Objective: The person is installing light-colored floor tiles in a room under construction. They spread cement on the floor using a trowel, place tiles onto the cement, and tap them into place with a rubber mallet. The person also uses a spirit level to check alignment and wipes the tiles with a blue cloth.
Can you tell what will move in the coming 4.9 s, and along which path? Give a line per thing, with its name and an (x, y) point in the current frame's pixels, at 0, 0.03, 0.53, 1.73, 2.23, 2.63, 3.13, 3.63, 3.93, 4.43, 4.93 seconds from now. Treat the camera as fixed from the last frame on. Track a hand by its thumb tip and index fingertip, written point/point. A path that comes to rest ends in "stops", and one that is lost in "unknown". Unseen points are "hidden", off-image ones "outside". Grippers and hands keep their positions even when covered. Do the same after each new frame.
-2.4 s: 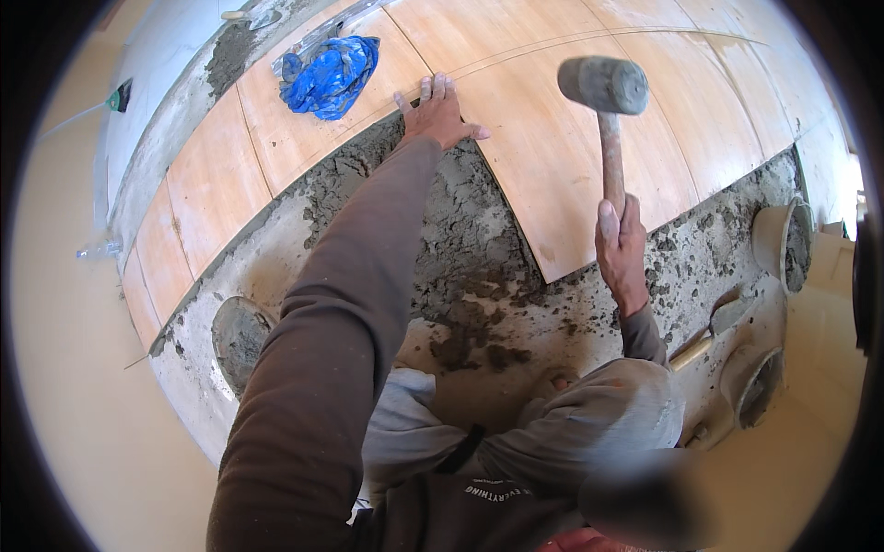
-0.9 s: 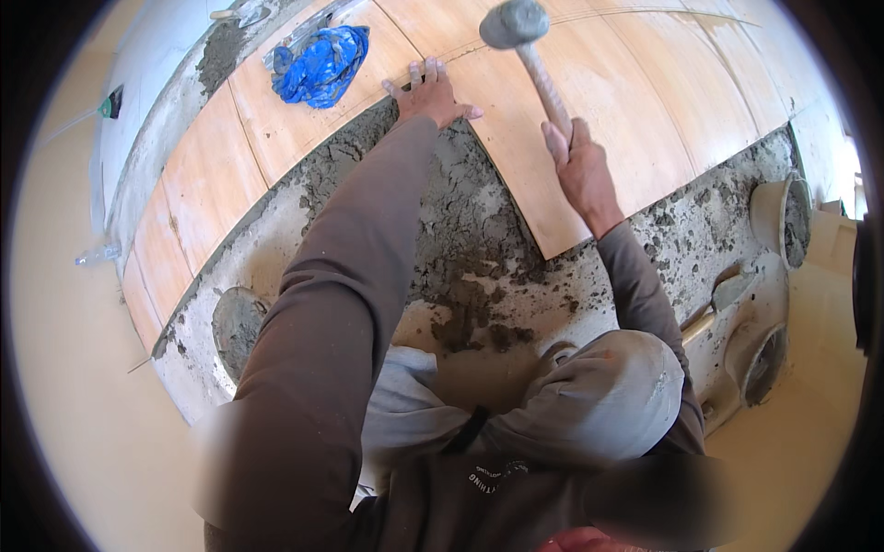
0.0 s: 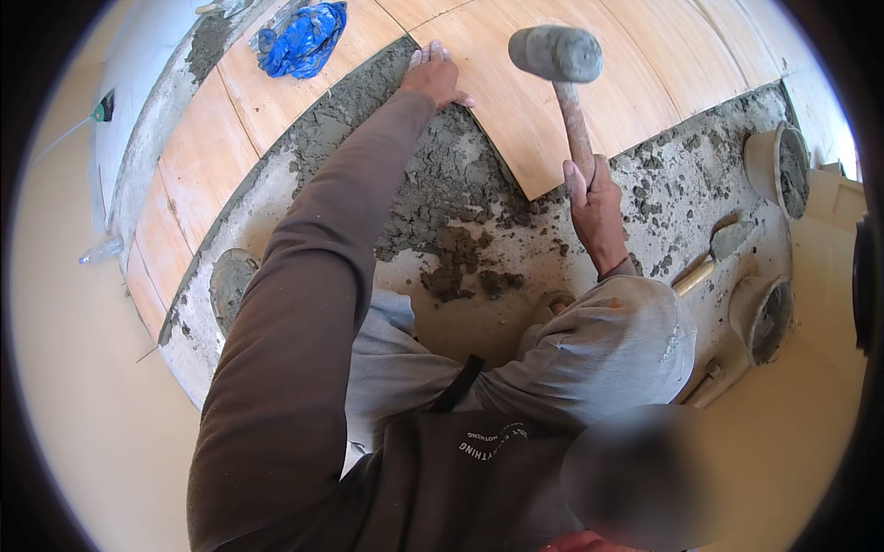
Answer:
rubber mallet with wooden handle: (564, 83) (562, 99) (549, 80) (633, 129) (681, 133) (705, 126) (721, 160) (665, 56) (615, 40) outside (539, 2)
left hand: (468, 104)/(443, 53) (473, 103)/(448, 52) (465, 95)/(440, 47) (523, 134)/(498, 69) (524, 131)/(496, 67) unknown
right hand: (560, 167)/(574, 174) (563, 170)/(577, 177) (564, 159)/(577, 175) (601, 192)/(609, 199) (627, 188)/(620, 196) (651, 166)/(634, 175) (680, 177)/(662, 187) (642, 117)/(651, 132) (619, 92)/(633, 95) (597, 50)/(616, 52) (562, 80)/(581, 84)

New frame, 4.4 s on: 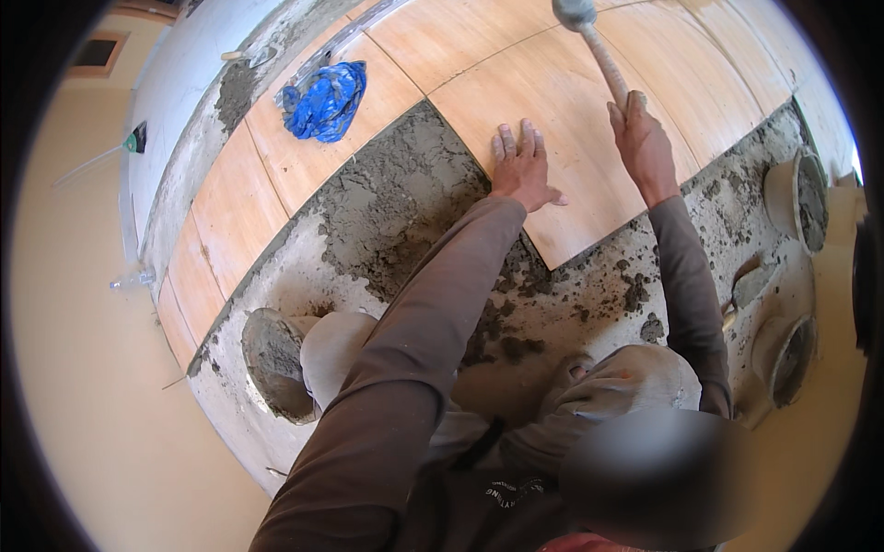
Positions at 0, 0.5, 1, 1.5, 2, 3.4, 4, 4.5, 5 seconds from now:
rubber mallet with wooden handle: (587, 30) (544, 64) (479, 76) (540, 50) (691, 171) (719, 286) (729, 252) stops
left hand: (562, 198)/(534, 129) (568, 199)/(537, 131) (562, 202)/(535, 144) (562, 197)/(532, 139) (553, 194)/(527, 137) (556, 132)/(530, 94) (567, 146)/(543, 105) (568, 146)/(540, 105) (575, 151)/(548, 109)
right hand: (610, 106)/(629, 105) (577, 143)/(596, 143) (540, 133)/(559, 126) (576, 140)/(595, 141) (642, 232)/(653, 235) (693, 305)/(714, 296) (571, 54)/(610, 44) (536, 33)/(563, 16) (606, 124)/(602, 109)

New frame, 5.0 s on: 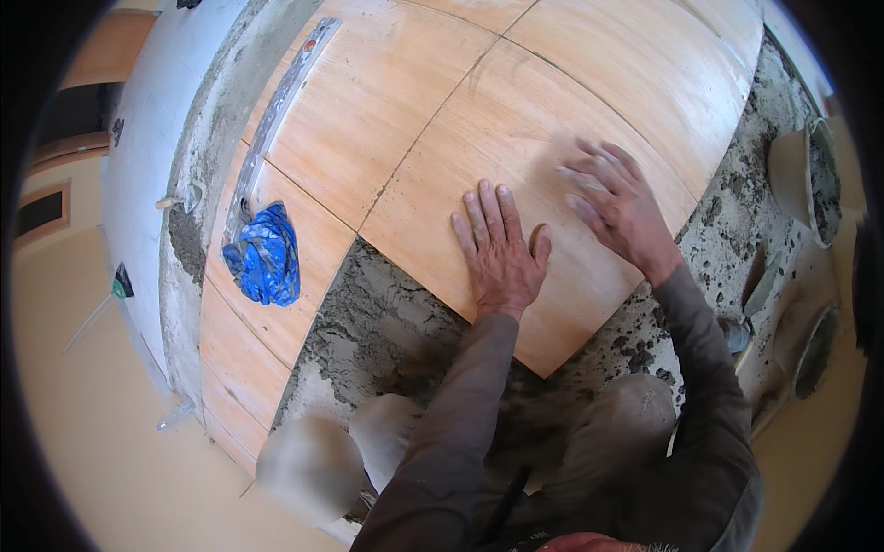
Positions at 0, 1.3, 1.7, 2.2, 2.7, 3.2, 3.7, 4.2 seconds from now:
rubber mallet with wooden handle: (736, 338) (504, 60) (495, 52) (544, 97) (537, 99) (703, 183) (715, 337) (715, 337)
right hand: (575, 196)/(566, 174) (560, 139)/(572, 120) (549, 143)/(574, 136) (583, 142)/(608, 147) (572, 173)/(593, 176) (684, 271)/(665, 271) (638, 269)/(652, 235) (534, 156)/(538, 115)

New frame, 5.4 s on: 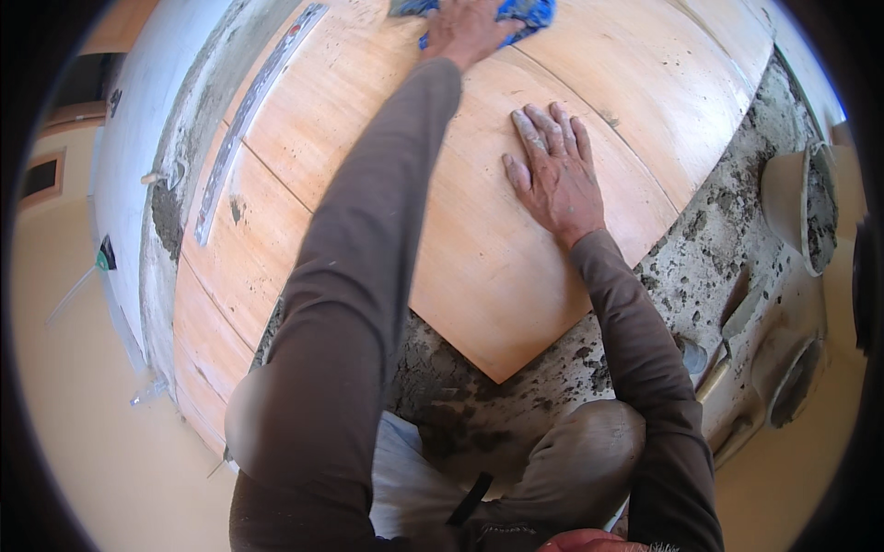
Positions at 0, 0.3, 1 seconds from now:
blue cloth: (481, 17) (388, 73) (478, 49)
left hand: (523, 27)/outside (447, 97)/(429, 71) (495, 57)/(471, 32)

